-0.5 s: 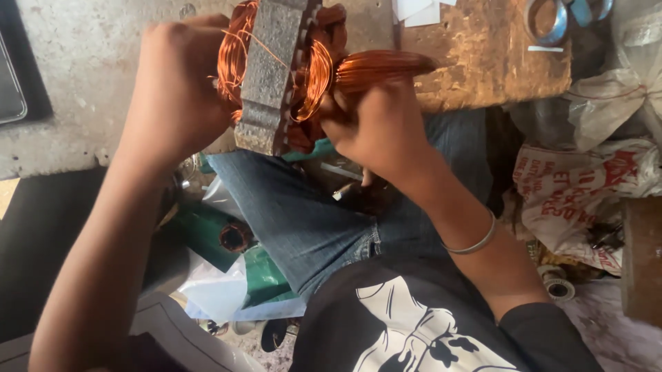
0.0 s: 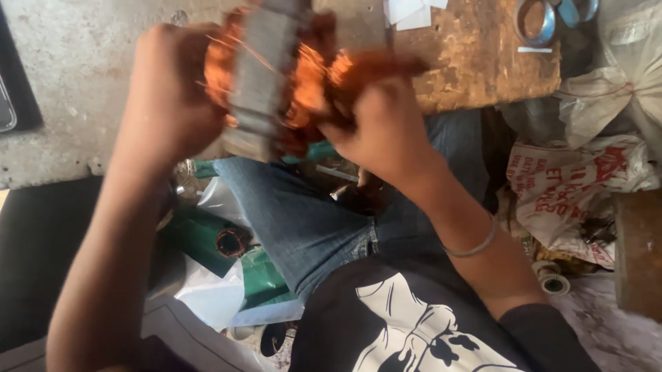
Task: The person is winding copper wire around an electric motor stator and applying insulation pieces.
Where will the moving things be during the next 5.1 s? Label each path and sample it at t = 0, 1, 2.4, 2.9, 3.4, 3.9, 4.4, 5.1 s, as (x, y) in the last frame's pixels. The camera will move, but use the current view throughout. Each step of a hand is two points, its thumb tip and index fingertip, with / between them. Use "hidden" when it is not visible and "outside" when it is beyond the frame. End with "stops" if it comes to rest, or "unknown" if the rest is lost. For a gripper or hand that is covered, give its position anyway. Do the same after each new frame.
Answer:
motor stator with copper wire coils: (265, 74) (260, 67) (262, 73) (267, 70) (270, 59) (258, 54) (271, 65) (271, 65)
small white insulation paper piece: hidden hidden hidden hidden hidden hidden (416, 80) (362, 174)
left hand: (254, 75)/(248, 52) (251, 61)/(246, 50) (256, 64)/(249, 42) (254, 65)/(248, 40) (259, 70)/(258, 47) (249, 79)/(242, 53) (252, 169)/(242, 165) (355, 179)/(354, 166)
right hand: (321, 109)/(346, 111) (323, 79)/(333, 77) (327, 84)/(344, 95) (337, 86)/(324, 87) (326, 88)/(337, 82) (395, 102)/(390, 87) (417, 107)/(411, 73) (379, 168)/(374, 164)

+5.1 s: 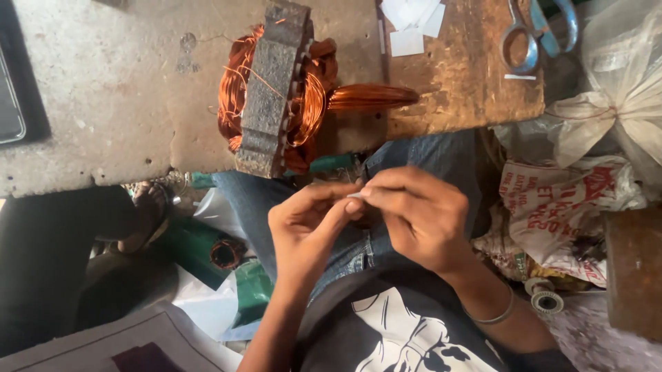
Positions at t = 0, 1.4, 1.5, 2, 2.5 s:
motor stator with copper wire coils: (273, 91) (272, 97) (269, 98) (264, 102) (275, 72)
left hand: (350, 200)/(349, 186) (242, 94)/(238, 86) (242, 96)/(238, 87) (209, 154)/(194, 120) (248, 23)/(256, 35)
right hand: (373, 190)/(368, 186) (329, 142)/(345, 145) (324, 138)/(334, 133) (364, 134)/(377, 111) (378, 45)/(364, 33)

